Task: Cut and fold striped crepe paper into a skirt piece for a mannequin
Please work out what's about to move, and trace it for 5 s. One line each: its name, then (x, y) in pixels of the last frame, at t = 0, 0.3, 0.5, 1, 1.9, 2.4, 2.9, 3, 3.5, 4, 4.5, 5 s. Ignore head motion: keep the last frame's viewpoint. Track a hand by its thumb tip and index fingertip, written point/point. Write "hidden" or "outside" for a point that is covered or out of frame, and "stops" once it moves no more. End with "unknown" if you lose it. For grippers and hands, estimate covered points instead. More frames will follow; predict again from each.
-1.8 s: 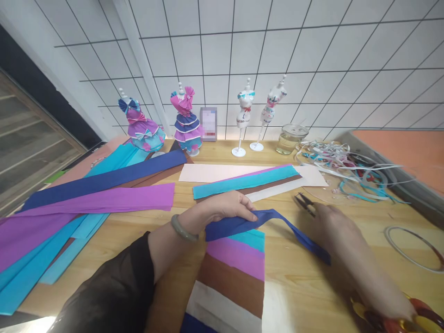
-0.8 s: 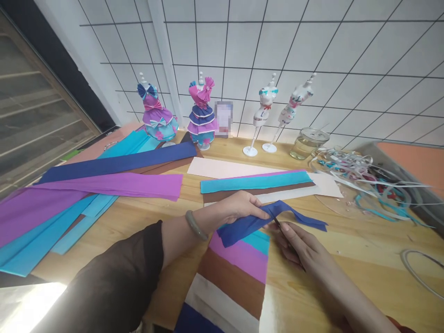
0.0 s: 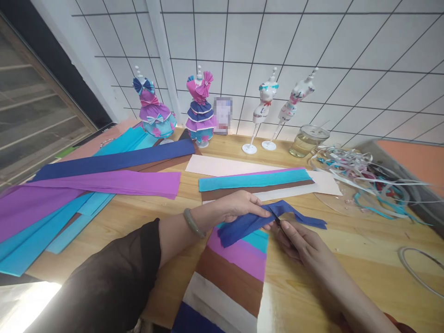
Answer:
black and yellow thread snips: (282, 226) (282, 226) (282, 224) (282, 223) (280, 222) (281, 220) (280, 219) (280, 219) (278, 220) (278, 220) (279, 220) (303, 223)
long navy crepe paper strip: (302, 216) (303, 216) (304, 215) (306, 222) (304, 221) (299, 216) (297, 216) (296, 217) (293, 217) (293, 218) (293, 215) (322, 223)
left hand: (276, 218)/(272, 217) (273, 214)/(272, 215) (271, 210)/(273, 215) (274, 213)/(276, 222) (269, 211)/(274, 221) (271, 210)/(275, 222) (270, 212)/(275, 222) (270, 212)/(275, 221) (272, 217)/(276, 226) (271, 216)/(276, 226) (273, 218)/(279, 227) (273, 223)/(277, 229)

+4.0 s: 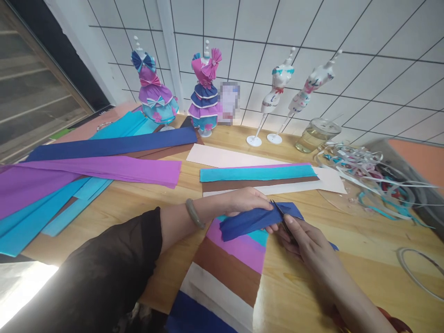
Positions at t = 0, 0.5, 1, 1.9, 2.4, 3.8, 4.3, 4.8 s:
black and yellow thread snips: (281, 215) (282, 215) (307, 219) (348, 227) stops
short navy crepe paper piece: (248, 222) (249, 223) (251, 223) (249, 219) (250, 211) (251, 214) stops
long navy crepe paper strip: (298, 214) (299, 211) (325, 219) (371, 234) stops
stack of multicolored crepe paper strips: (259, 176) (259, 176) (259, 176) (259, 176) (259, 176) (258, 178) (263, 173) (243, 161)
left hand: (274, 211)/(278, 221) (276, 213)/(281, 222) (276, 217)/(279, 224) (249, 220)/(264, 204) (235, 207)/(248, 195) (239, 177)/(231, 168) (239, 168)/(240, 172) (221, 147)/(223, 148)

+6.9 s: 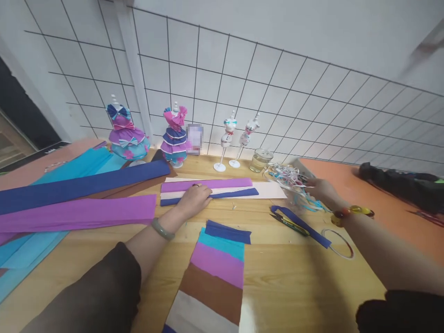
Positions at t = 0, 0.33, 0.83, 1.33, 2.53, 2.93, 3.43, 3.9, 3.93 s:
short navy crepe paper piece: (228, 232) (228, 232) (228, 232) (228, 232) (228, 232) (228, 232) (231, 233) (223, 209) (223, 209)
thin roll of white tape: (337, 243) (337, 243) (344, 245) (318, 225) (283, 229) (274, 226) (297, 224) (283, 225) (283, 225)
left hand: (210, 199)/(211, 195) (214, 199)/(211, 194) (212, 194)/(212, 194) (242, 197)/(242, 212) (256, 236)/(255, 239) (236, 228)/(232, 233) (219, 225)/(218, 225) (232, 208)/(230, 207) (237, 211)/(234, 214)
right hand: (301, 183)/(303, 181) (317, 200)/(317, 201) (339, 251)/(339, 257) (306, 245)/(302, 241) (281, 236)/(285, 214) (258, 232)/(284, 208) (283, 223)/(308, 212) (269, 228)/(293, 211) (270, 228)/(293, 211)

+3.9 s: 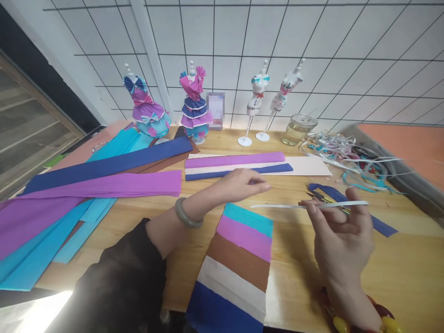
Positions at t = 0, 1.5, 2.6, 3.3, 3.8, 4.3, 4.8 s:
striped crepe paper panel: (236, 265) (241, 266) (239, 265) (229, 260) (228, 262) (222, 252) (204, 241)
thin roll of white tape: (337, 204) (332, 199) (333, 199) (330, 200) (329, 200) (333, 201) (324, 204)
left hand: (267, 187)/(262, 190) (250, 218)/(249, 209) (232, 219)/(220, 213) (234, 215)/(239, 215) (233, 229)/(232, 229) (232, 219)/(244, 219) (222, 211)/(235, 218)
right hand: (309, 207)/(345, 189) (308, 199)/(338, 185) (307, 201)/(338, 186) (306, 201)/(335, 186) (305, 202)/(334, 186) (307, 203)/(338, 187) (315, 204)/(327, 189)

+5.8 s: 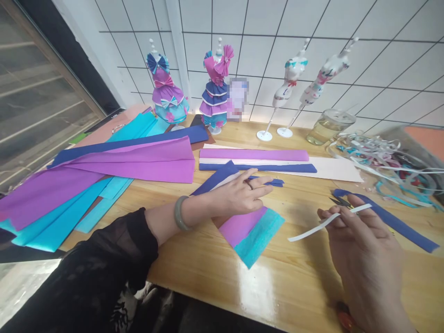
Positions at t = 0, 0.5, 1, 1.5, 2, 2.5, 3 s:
striped crepe paper panel: (237, 211) (238, 233) (238, 223) (241, 202) (242, 199) (242, 197) (239, 194)
thin roll of white tape: (349, 212) (347, 211) (347, 211) (325, 212) (310, 214) (302, 214) (316, 214)
left hand: (256, 201)/(254, 204) (254, 218)/(249, 208) (241, 208)/(247, 211) (242, 188)/(242, 190) (257, 222)/(256, 214) (255, 225)/(260, 219) (262, 236)/(257, 239)
right hand: (338, 209)/(347, 194) (342, 209)/(347, 196) (341, 209)/(345, 196) (314, 212)/(322, 210) (296, 217)/(302, 215) (287, 221)/(296, 216) (296, 220)/(308, 215)

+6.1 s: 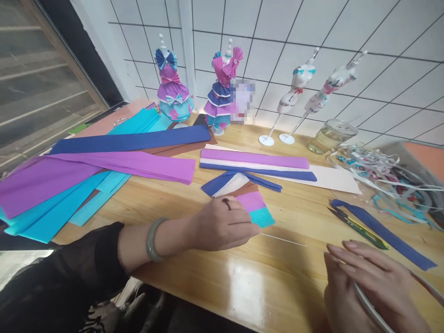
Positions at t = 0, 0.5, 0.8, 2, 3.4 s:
thin roll of white tape: (395, 298) (324, 239) (317, 232) (333, 235) (326, 233)
left hand: (251, 232)/(257, 231) (237, 243)/(234, 246) (237, 243)/(232, 245) (249, 240)/(244, 244) (240, 231)/(235, 239)
right hand: (326, 262)/(326, 265) (284, 226)/(286, 224) (281, 223)/(283, 221) (292, 221)/(294, 221) (285, 227)/(284, 224)

